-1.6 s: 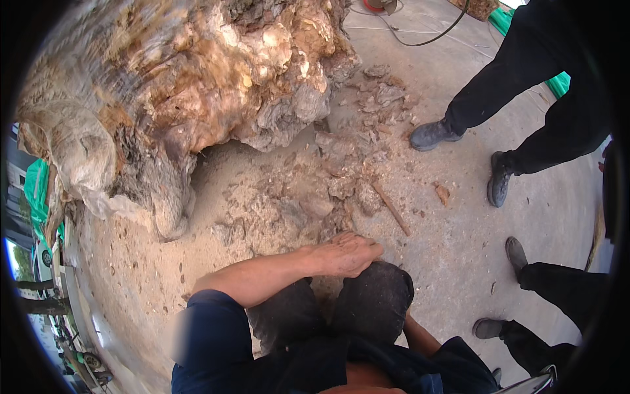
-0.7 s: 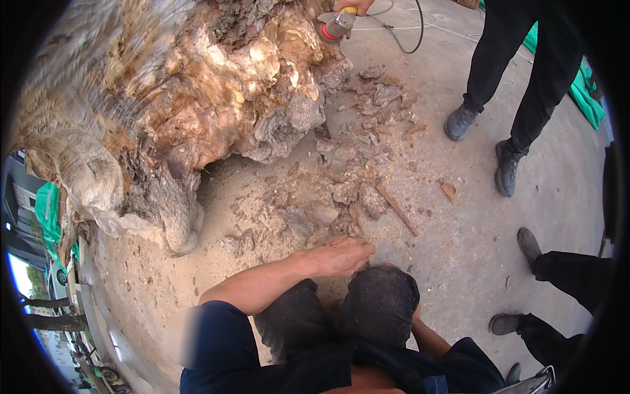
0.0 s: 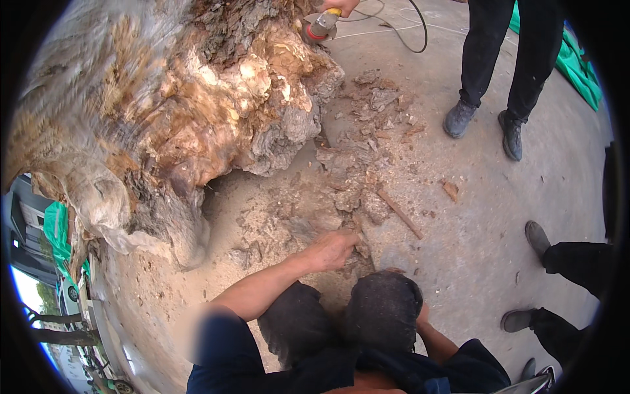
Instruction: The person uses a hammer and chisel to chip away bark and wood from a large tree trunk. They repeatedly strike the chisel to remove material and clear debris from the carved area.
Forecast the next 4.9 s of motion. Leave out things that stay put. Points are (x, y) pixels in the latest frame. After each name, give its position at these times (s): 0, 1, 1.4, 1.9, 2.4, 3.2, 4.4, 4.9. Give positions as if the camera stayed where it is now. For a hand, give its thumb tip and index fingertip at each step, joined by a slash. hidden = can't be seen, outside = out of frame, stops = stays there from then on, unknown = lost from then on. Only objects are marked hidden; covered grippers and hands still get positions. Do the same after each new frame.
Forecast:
left hand: (348, 249)/(354, 245) (353, 253)/(355, 249) (354, 255)/(356, 251) (355, 254)/(356, 249) (347, 244)/(354, 236) (311, 219)/(315, 204) (266, 139)/(265, 120) (295, 177)/(297, 170)
right hand: (403, 304)/(409, 301) (403, 306)/(408, 301) (403, 304)/(408, 300) (404, 302)/(408, 301) (406, 301)/(409, 302) (410, 304)/(413, 303) (404, 305)/(408, 305) (409, 292)/(413, 292)

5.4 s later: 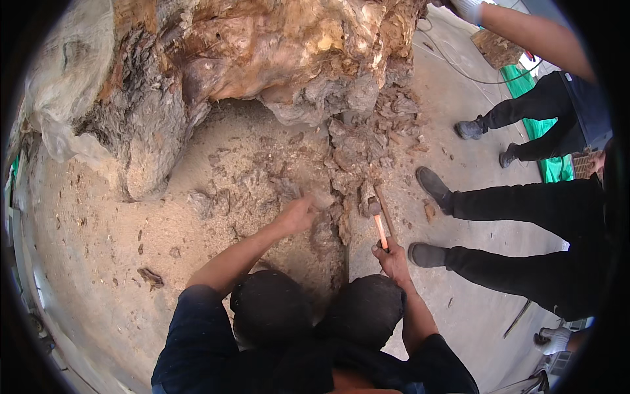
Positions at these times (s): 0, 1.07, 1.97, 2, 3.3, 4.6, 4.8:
claw hammer with orange and black handle: (380, 230) (355, 136) (354, 115) (354, 114) (361, 118) (360, 107) (356, 106)
left hand: (314, 211)/(314, 209) (344, 205)/(341, 185) (322, 156)/(324, 141) (322, 156)/(325, 140) (349, 184)/(337, 174) (345, 171)/(335, 156) (333, 163)/(325, 146)
right hand: (374, 248)/(379, 249) (334, 147)/(338, 151) (328, 114)/(331, 121) (327, 114)/(330, 121) (337, 136)/(343, 137) (334, 126)/(341, 129) (327, 121)/(333, 124)

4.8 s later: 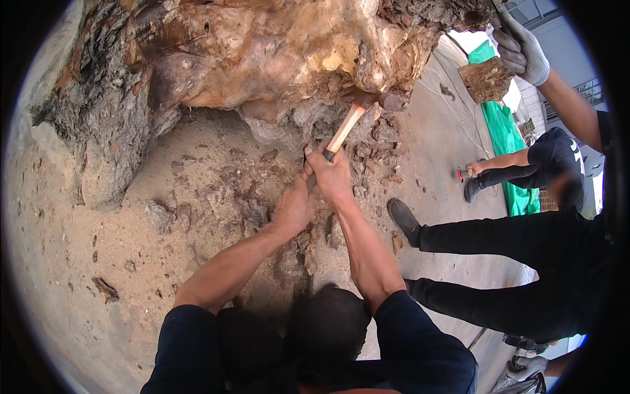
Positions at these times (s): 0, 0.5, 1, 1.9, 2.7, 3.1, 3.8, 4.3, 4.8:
claw hammer with orange and black handle: (341, 136) (333, 143) (332, 145) (337, 148) (349, 156) (355, 135) (340, 141) (353, 134) (361, 135)
left hand: (306, 194)/(299, 173) (312, 187)/(304, 177) (315, 211)/(305, 198) (299, 191)/(292, 174) (308, 212)/(296, 189) (309, 182)/(302, 159) (308, 201)/(301, 181) (309, 186)/(301, 171) (328, 191)/(320, 192)
right hand: (307, 150)/(314, 155) (308, 157)/(313, 161) (305, 170)/(310, 175) (304, 152)/(310, 157) (311, 167)/(316, 172) (323, 135)/(327, 142) (315, 151)/(321, 157) (327, 136)/(330, 139) (333, 135)/(334, 139)

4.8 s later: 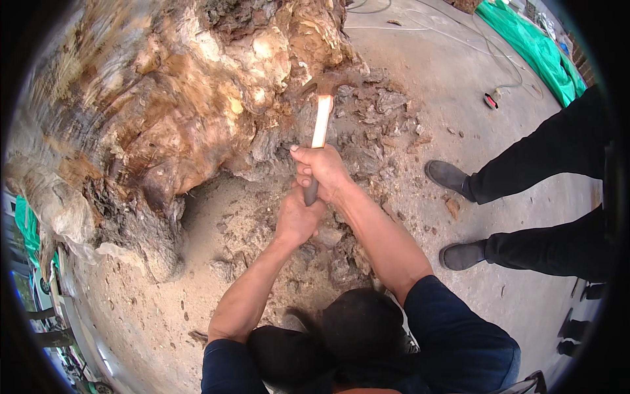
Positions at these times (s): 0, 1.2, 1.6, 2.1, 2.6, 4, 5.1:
claw hammer with orange and black handle: (320, 132) (355, 179) (359, 177) (361, 184) (367, 187) (368, 190) (340, 133)
left hand: (319, 198)/(313, 203) (291, 146)/(292, 121) (281, 123)/(285, 85) (276, 83)/(278, 97) (300, 135)/(292, 128) (308, 126)/(309, 100) (324, 186)/(328, 200)
right hand: (291, 150)/(296, 153) (335, 198)/(343, 200) (338, 196)/(345, 199) (343, 204)/(350, 206) (350, 208)/(357, 208) (351, 208)/(360, 212) (316, 142)/(319, 149)

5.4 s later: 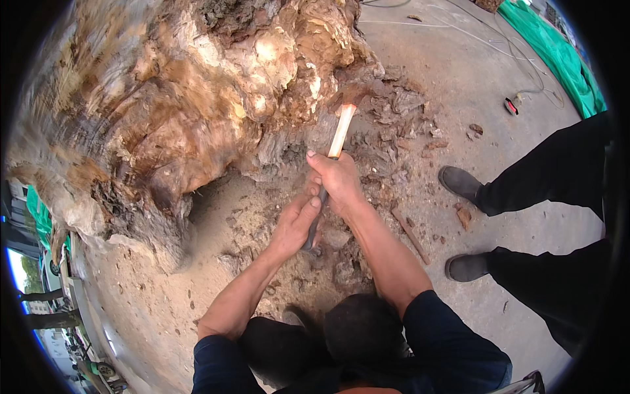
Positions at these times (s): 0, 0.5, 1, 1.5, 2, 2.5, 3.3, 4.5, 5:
claw hammer with orange and black handle: (339, 140) (346, 160) (356, 144) (361, 177) (360, 149) (364, 154) (359, 173) (382, 177) (364, 151)
left hand: (319, 199)/(323, 211) (342, 230)/(339, 236) (365, 209)/(364, 208) (381, 235)/(380, 241) (367, 205)/(356, 204) (384, 211)/(386, 218) (364, 227)/(358, 227) (312, 117)/(319, 144) (308, 121)/(312, 153)
right hand: (310, 153)/(316, 160) (318, 179)/(323, 184) (334, 157)/(340, 161) (349, 202)/(355, 206) (344, 159)/(348, 171) (347, 169)/(356, 178) (338, 185)/(344, 195) (367, 185)/(370, 194) (353, 163)/(355, 158)

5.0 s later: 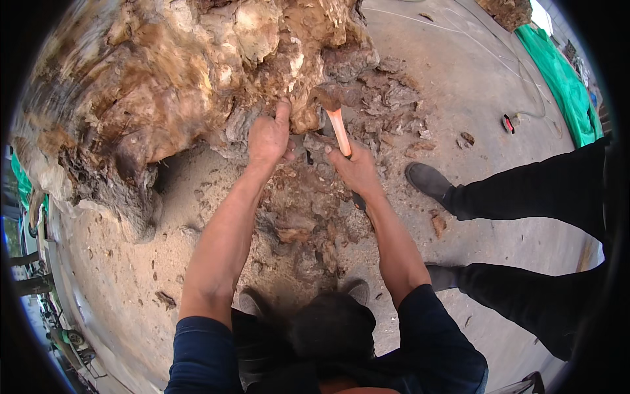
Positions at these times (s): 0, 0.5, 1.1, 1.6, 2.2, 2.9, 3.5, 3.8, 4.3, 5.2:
claw hammer with orange and black handle: (343, 140) (372, 168) (343, 159) (317, 137) (309, 136) (299, 179) (309, 136) (306, 138) (303, 138) (311, 173)
left hand: (286, 100)/(287, 134) (286, 95)/(287, 133) (300, 158)/(300, 161) (308, 209)/(303, 200) (301, 199)/(295, 204) (302, 246)/(299, 246) (287, 194)/(286, 190) (285, 197)/(283, 199) (278, 203)/(276, 198) (296, 247)/(289, 233)
right hand: (329, 151)/(332, 146) (363, 180)/(367, 173) (324, 167)/(328, 184) (289, 144)/(293, 160) (281, 143)/(285, 157) (274, 187)/(280, 200) (276, 139)/(277, 151) (276, 144)/(275, 157) (274, 143)/(275, 155) (282, 180)/(290, 193)

